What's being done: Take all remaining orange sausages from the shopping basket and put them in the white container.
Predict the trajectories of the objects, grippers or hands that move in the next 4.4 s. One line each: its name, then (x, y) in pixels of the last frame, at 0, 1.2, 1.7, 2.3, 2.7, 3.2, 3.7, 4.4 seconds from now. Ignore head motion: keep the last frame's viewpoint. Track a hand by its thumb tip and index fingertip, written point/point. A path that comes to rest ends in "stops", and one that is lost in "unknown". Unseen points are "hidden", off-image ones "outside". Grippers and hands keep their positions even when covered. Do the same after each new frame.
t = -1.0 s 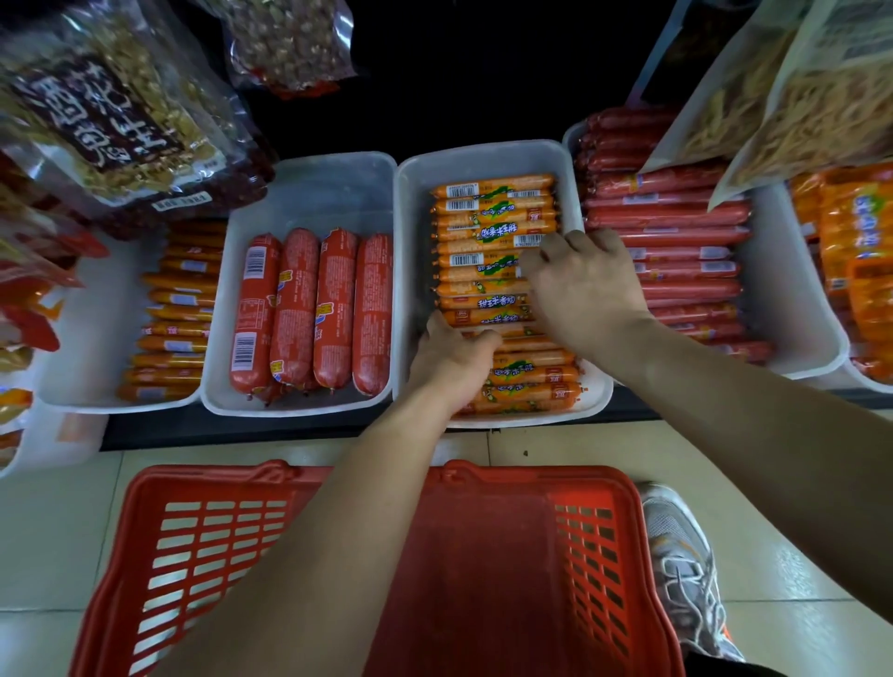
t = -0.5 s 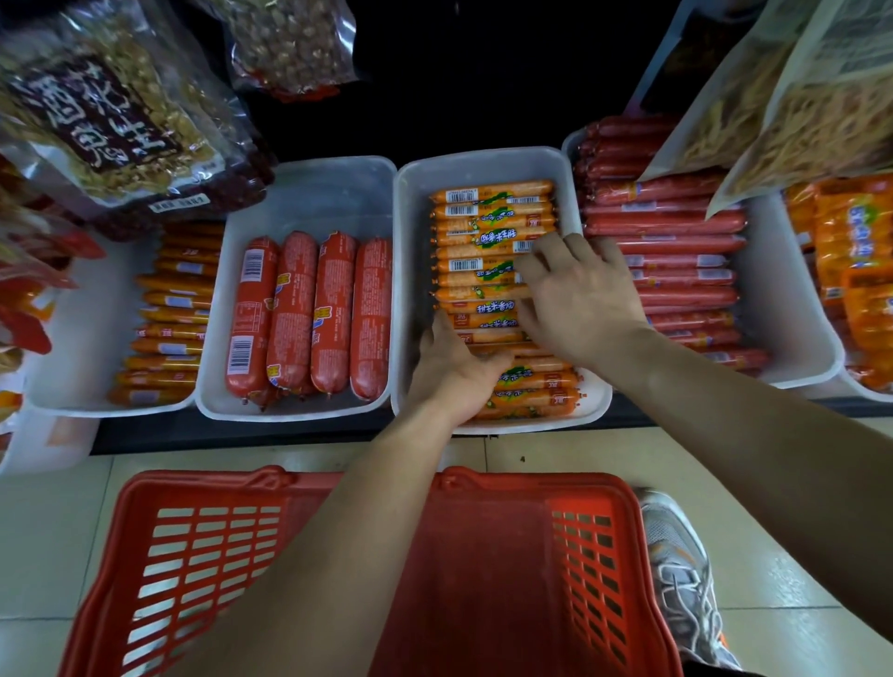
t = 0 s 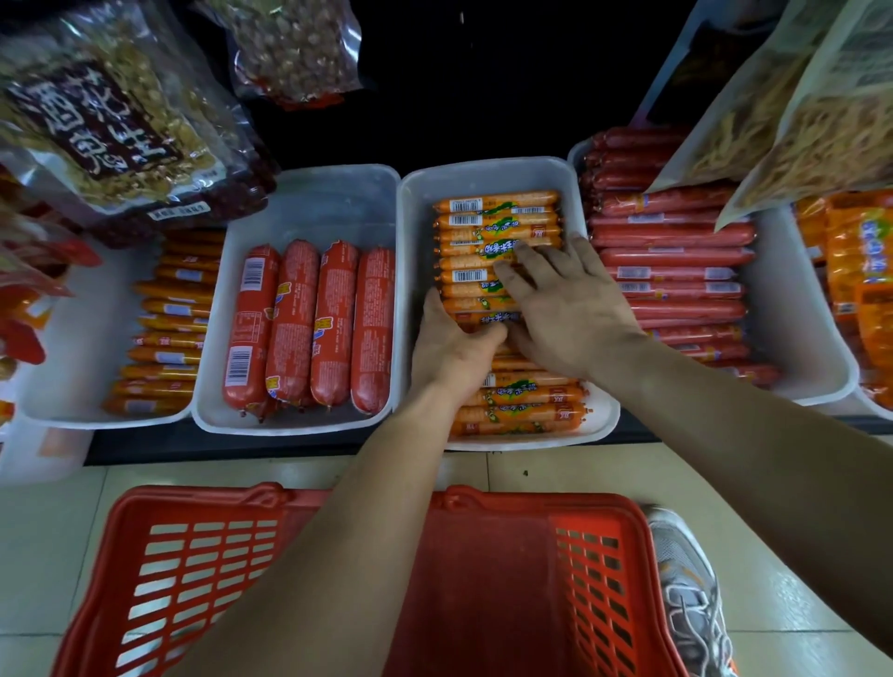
large red sausage with barcodes: (251, 328) (221, 331) (223, 335) (216, 337) (235, 340) (215, 343) (218, 342) (234, 347)
large red sausage: (292, 322) (292, 322) (292, 322) (294, 337) (282, 346) (267, 344) (267, 344) (278, 350)
large red sausage: (333, 324) (303, 330) (303, 333) (311, 341) (298, 348) (299, 344) (309, 342) (323, 341)
large red sausage: (373, 329) (346, 321) (344, 323) (324, 320) (324, 320) (337, 316) (355, 341) (366, 335)
left hand: (503, 323)/(456, 287) (238, 393)/(247, 330) (247, 411)/(220, 318) (250, 429)/(197, 316) stops
right hand: (501, 324)/(501, 258) (322, 382)/(322, 301) (281, 309)/(299, 243) (241, 292)/(297, 262) (201, 291)/(259, 263) (281, 262)/(318, 224) (290, 282)/(346, 260) (215, 285)/(249, 257)

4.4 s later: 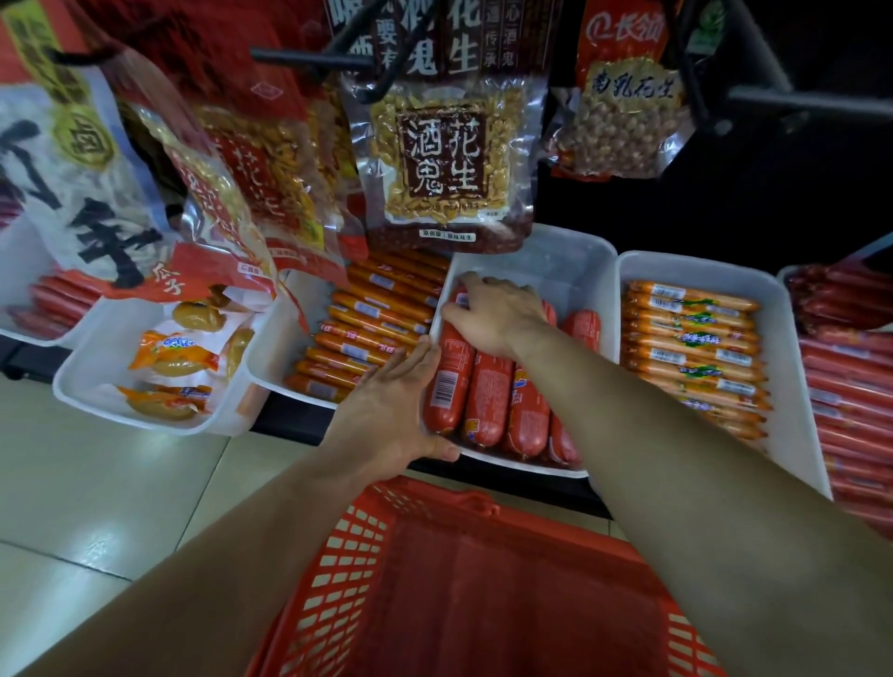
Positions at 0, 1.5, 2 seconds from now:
right hand: (442, 302)/(460, 283) (598, 509)/(584, 372) (601, 487)/(583, 356)

